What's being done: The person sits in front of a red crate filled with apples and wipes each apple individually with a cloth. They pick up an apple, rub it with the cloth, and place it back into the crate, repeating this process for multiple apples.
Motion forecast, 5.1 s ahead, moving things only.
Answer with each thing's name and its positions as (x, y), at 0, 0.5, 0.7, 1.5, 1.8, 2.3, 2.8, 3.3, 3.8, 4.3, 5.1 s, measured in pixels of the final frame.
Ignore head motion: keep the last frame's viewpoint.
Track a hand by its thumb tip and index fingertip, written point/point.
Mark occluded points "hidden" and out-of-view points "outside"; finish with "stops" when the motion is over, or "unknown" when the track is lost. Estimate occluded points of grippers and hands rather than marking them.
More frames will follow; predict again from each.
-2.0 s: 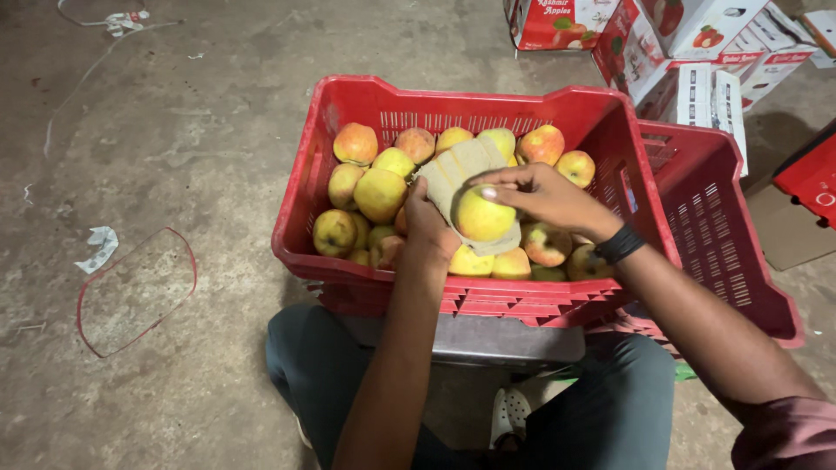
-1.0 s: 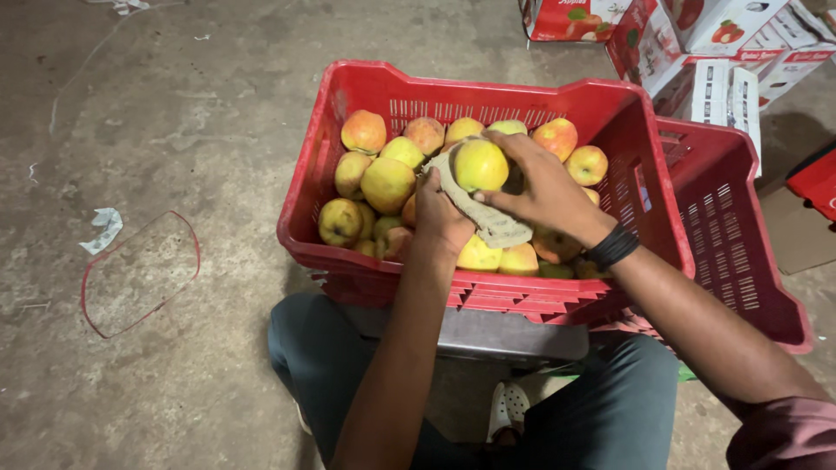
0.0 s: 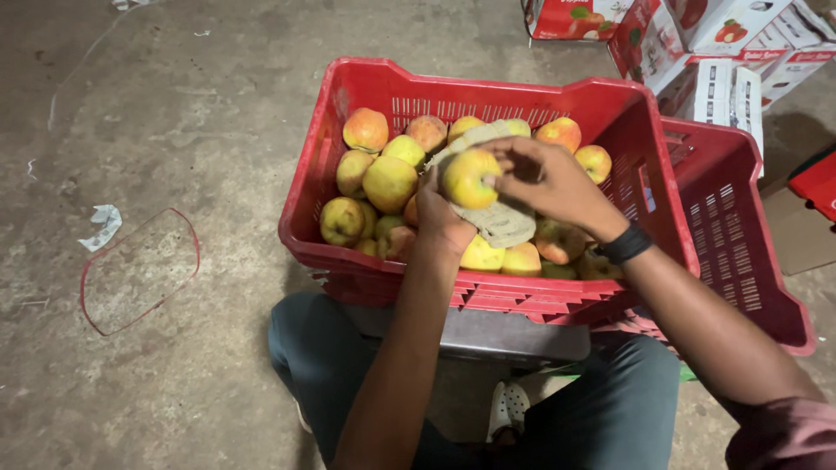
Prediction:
beige cloth: (494, 209) (494, 217) (498, 212) (473, 194) (469, 185) (469, 199) (481, 199) (488, 220) (471, 178) (471, 194) (483, 215)
yellow apple: (472, 179) (478, 180) (473, 181) (495, 168) (504, 190) (493, 179) (493, 168) (486, 192) (500, 195) (503, 189) (488, 184)
right hand: (490, 185)/(486, 147) (486, 206)/(480, 155) (493, 174)/(481, 147) (491, 177)/(495, 132) (495, 199)/(484, 154) (499, 204)/(492, 150) (496, 166)/(504, 133) (496, 175)/(501, 181) (499, 200)/(498, 167) (497, 216)/(497, 158) (506, 181)/(497, 165)

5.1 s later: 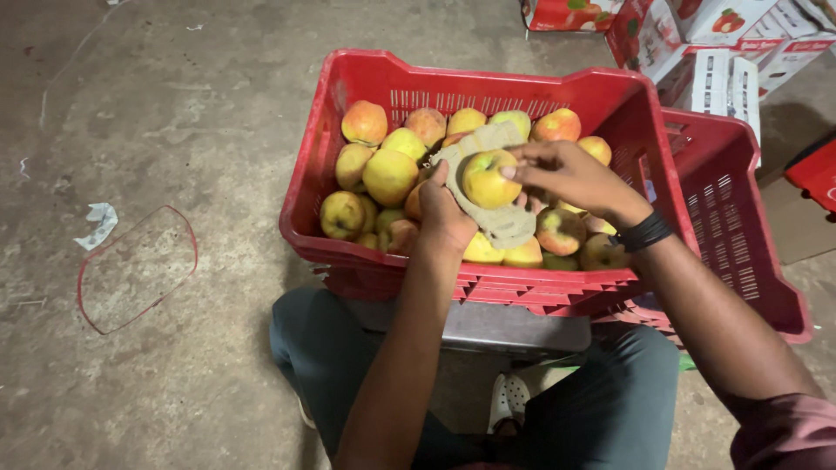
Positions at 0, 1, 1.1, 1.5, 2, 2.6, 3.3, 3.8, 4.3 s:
beige cloth: (486, 211) (495, 183) (494, 182) (502, 184) (497, 185) (486, 167) (484, 172) (479, 195) (485, 197)
yellow apple: (491, 180) (606, 177) (720, 143) (708, 294) hidden hidden hidden hidden hidden
red apple: hidden (554, 185) (554, 185) (554, 185) (554, 185) (554, 185) (564, 145) (507, 173) (507, 163)
right hand: (511, 177)/(501, 162) (621, 191)/(610, 153) (714, 181)/(720, 145) (694, 267)/(706, 265) (651, 302)/(658, 304) (600, 170)/(608, 140) (585, 162)/(567, 113) (521, 203)/(508, 142) (532, 171)/(525, 133)

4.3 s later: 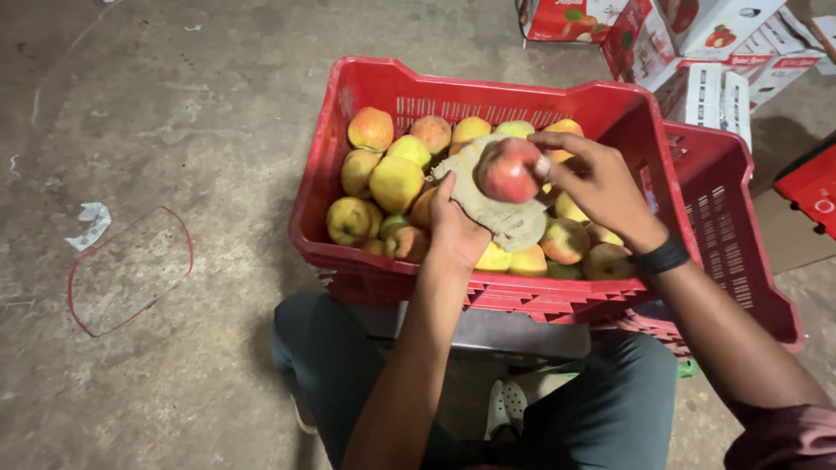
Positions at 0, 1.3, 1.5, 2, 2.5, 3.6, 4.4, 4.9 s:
beige cloth: (486, 202) (499, 225) (504, 156) (483, 211) (498, 210) (484, 216) (493, 202) (496, 225)
red apple: (511, 170) (499, 184) (488, 196) (506, 177) (496, 169) (507, 182) (499, 150) (504, 189)
left hand: (450, 172)/(483, 159) (446, 170)/(488, 158) (455, 161)/(507, 156) (444, 173)/(478, 158) (444, 172)/(480, 155) (450, 170)/(483, 155) (448, 174)/(480, 160) (453, 169)/(488, 157)
right hand: (537, 178)/(529, 140) (522, 204)/(503, 155) (520, 189)/(497, 162) (510, 209)/(504, 151) (525, 164)/(519, 138) (510, 215)/(501, 146) (508, 190)/(515, 114) (518, 168)/(528, 175)

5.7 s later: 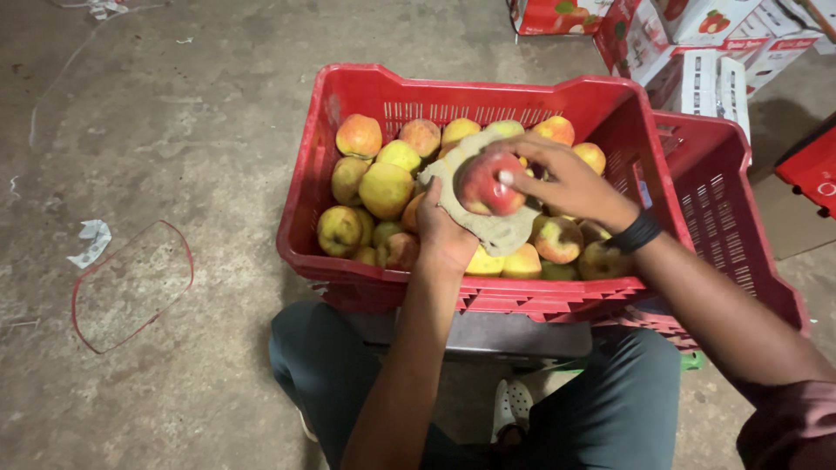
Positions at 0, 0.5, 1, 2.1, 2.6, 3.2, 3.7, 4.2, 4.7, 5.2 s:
red apple: (492, 184) (496, 191) (485, 168) (493, 181) (489, 191) (492, 190) (486, 166) (490, 176) (496, 187) (504, 179)
left hand: (435, 177)/(468, 159) (438, 174)/(470, 159) (437, 178)/(471, 165) (437, 176)/(469, 160) (441, 175)/(474, 160) (442, 177)/(474, 163) (440, 178)/(471, 166) (446, 177)/(477, 164) (454, 173)/(482, 163) (456, 173)/(485, 163)
right hand: (503, 186)/(494, 146) (501, 174)/(493, 156) (496, 203)/(491, 137) (504, 173)/(505, 155) (503, 171)/(495, 162) (508, 184)/(506, 165) (496, 203)/(492, 134) (506, 174)/(521, 159) (516, 149)/(521, 160) (516, 145)/(524, 146)

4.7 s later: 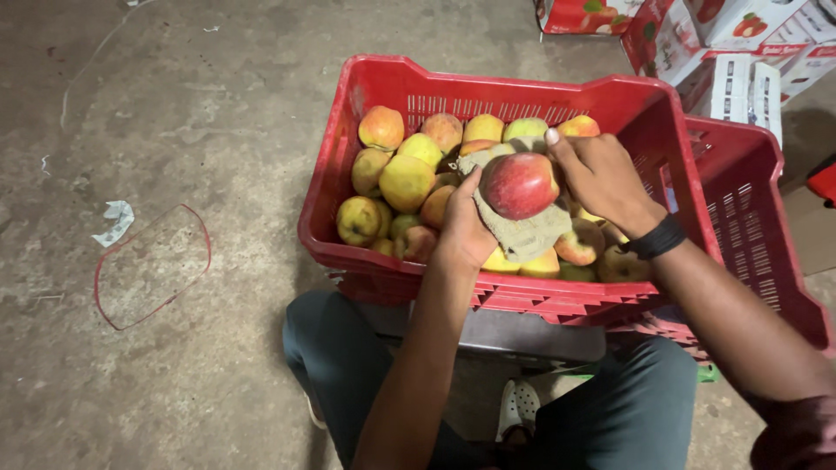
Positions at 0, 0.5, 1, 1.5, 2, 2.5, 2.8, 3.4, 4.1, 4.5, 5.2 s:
beige cloth: (515, 225) (515, 218) (516, 209) (511, 224) (501, 214) (506, 224) (500, 214) (500, 216) (512, 193) (493, 191) (493, 195)
red apple: (520, 185) (529, 178) (530, 164) (512, 183) (519, 175) (521, 188) (521, 179) (521, 180) (544, 151) (534, 187) (526, 171)
right hand: (545, 147)/(549, 158) (546, 143)/(553, 144) (548, 137)/(556, 142) (526, 192)/(526, 154) (525, 189)/(526, 133) (538, 188)/(519, 149) (528, 204)/(519, 146) (535, 211)/(529, 147) (555, 190)/(544, 122) (548, 205)/(532, 145) (534, 200)/(523, 137)

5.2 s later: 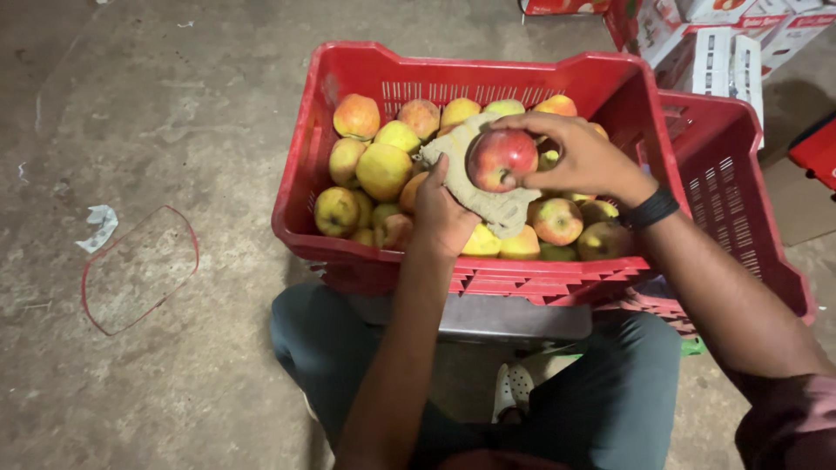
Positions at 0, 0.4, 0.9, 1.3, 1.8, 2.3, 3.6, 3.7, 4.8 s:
beige cloth: (473, 185) (474, 183) (470, 178) (473, 174) (478, 167) (470, 170) (476, 155) (473, 154) (467, 162)
red apple: (503, 159) (503, 156) (501, 153) (500, 139) (521, 153) (504, 150) (781, 110) (759, 178) hidden
left hand: (444, 155)/(474, 140) (440, 156)/(470, 140) (441, 153)/(473, 140) (442, 156)/(476, 146) (443, 154)/(478, 139) (435, 158)/(470, 144) (420, 161)/(443, 143) (416, 161)/(440, 142) (431, 155)/(446, 139)
right hand: (509, 188)/(495, 125) (503, 171)/(495, 113) (512, 173)/(501, 108) (505, 174)/(506, 104) (519, 164)/(516, 119) (507, 162)/(507, 118) (744, 127)/(784, 109) (742, 178)/(765, 183) (566, 243)/(540, 203)

